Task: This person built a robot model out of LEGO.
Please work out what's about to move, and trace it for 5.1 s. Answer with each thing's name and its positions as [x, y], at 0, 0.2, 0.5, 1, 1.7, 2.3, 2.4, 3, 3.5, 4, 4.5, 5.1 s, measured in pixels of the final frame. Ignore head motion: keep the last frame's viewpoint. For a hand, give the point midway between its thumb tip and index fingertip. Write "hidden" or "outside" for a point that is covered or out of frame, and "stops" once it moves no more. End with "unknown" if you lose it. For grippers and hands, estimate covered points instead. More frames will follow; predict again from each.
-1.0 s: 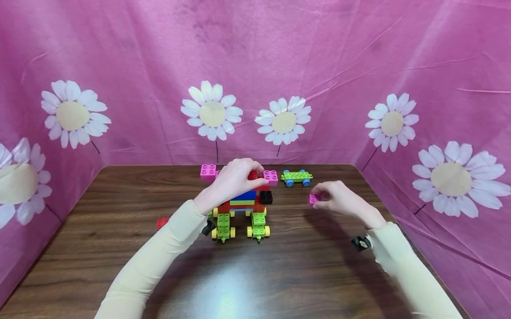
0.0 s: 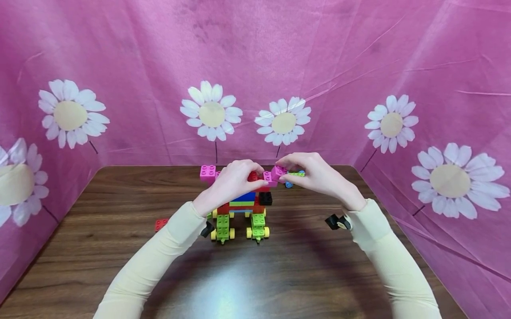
left hand: [271, 180] [271, 180] [271, 180] [271, 180] [271, 181] [271, 181] [270, 182] [261, 182] [260, 182] [251, 180] [244, 181] [242, 179]
right hand: [284, 174] [283, 174] [282, 173] [282, 173] [280, 175] [279, 175] [279, 175] [275, 178] stops

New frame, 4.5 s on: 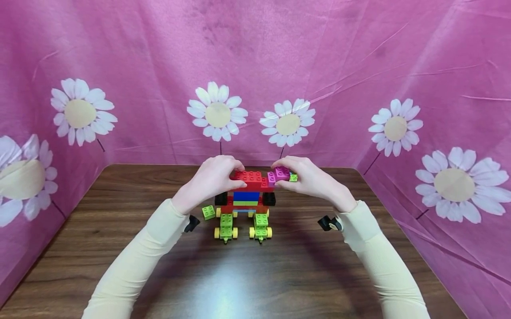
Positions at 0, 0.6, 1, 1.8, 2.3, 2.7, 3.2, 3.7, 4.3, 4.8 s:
red square brick: [166, 221] [166, 221] [166, 221] [166, 221] [165, 223] [168, 216] [174, 187] [206, 162] [247, 164] [251, 170]
left hand: [249, 180] [247, 179] [237, 170] [183, 208] [169, 228] [170, 221] [175, 191] [206, 164] [249, 168] [253, 173]
right hand: [280, 177] [279, 177] [279, 178] [269, 179] stops

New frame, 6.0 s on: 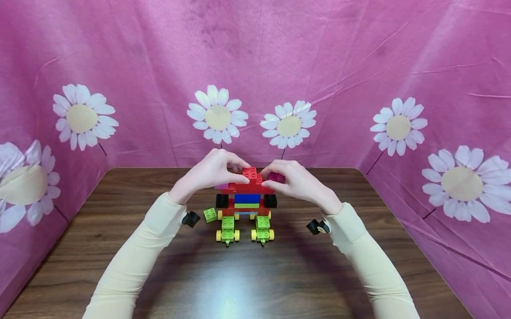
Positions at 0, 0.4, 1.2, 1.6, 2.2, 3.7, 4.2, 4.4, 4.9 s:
left hand: [254, 177] [254, 176] [254, 178] [255, 178] [255, 179] [204, 152] [202, 197] [208, 209] [212, 219]

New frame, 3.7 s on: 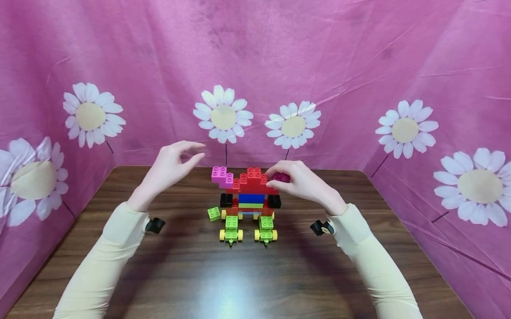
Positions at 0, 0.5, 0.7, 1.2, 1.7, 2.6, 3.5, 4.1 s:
lime green square brick: [214, 214] [214, 214] [214, 214] [213, 214] [207, 201] [222, 147] [264, 178] hidden
left hand: [208, 152] [205, 196] [211, 209] [215, 218] [209, 204] [223, 149] [259, 175] unknown

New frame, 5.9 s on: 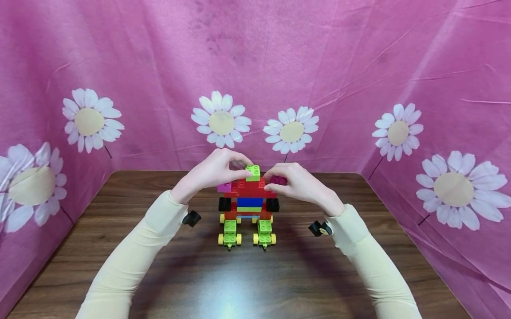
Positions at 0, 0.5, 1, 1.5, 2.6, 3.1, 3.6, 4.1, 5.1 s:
green car base with blue wheels: hidden hidden hidden hidden [303, 187] [302, 186] [302, 192] [305, 186] [280, 152]
left hand: [257, 173] [259, 174] [258, 175] [258, 173] [255, 174] [242, 175] [236, 182] [228, 185] [226, 185]
right hand: [269, 187] [270, 187] [269, 188] [270, 187] [307, 173] [309, 184] [308, 190] [311, 185] [285, 150]

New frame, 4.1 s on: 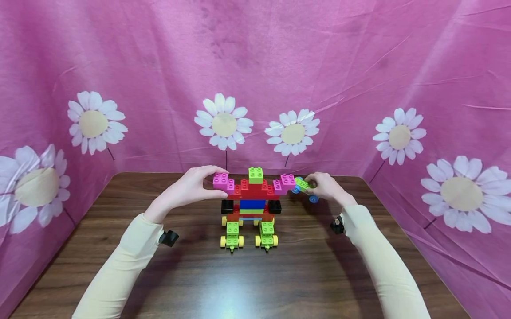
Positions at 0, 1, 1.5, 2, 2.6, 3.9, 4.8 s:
green car base with blue wheels: [306, 188] [283, 155] [261, 166] [256, 170] stops
right hand: [312, 188] [288, 153] [265, 168] [258, 171] stops

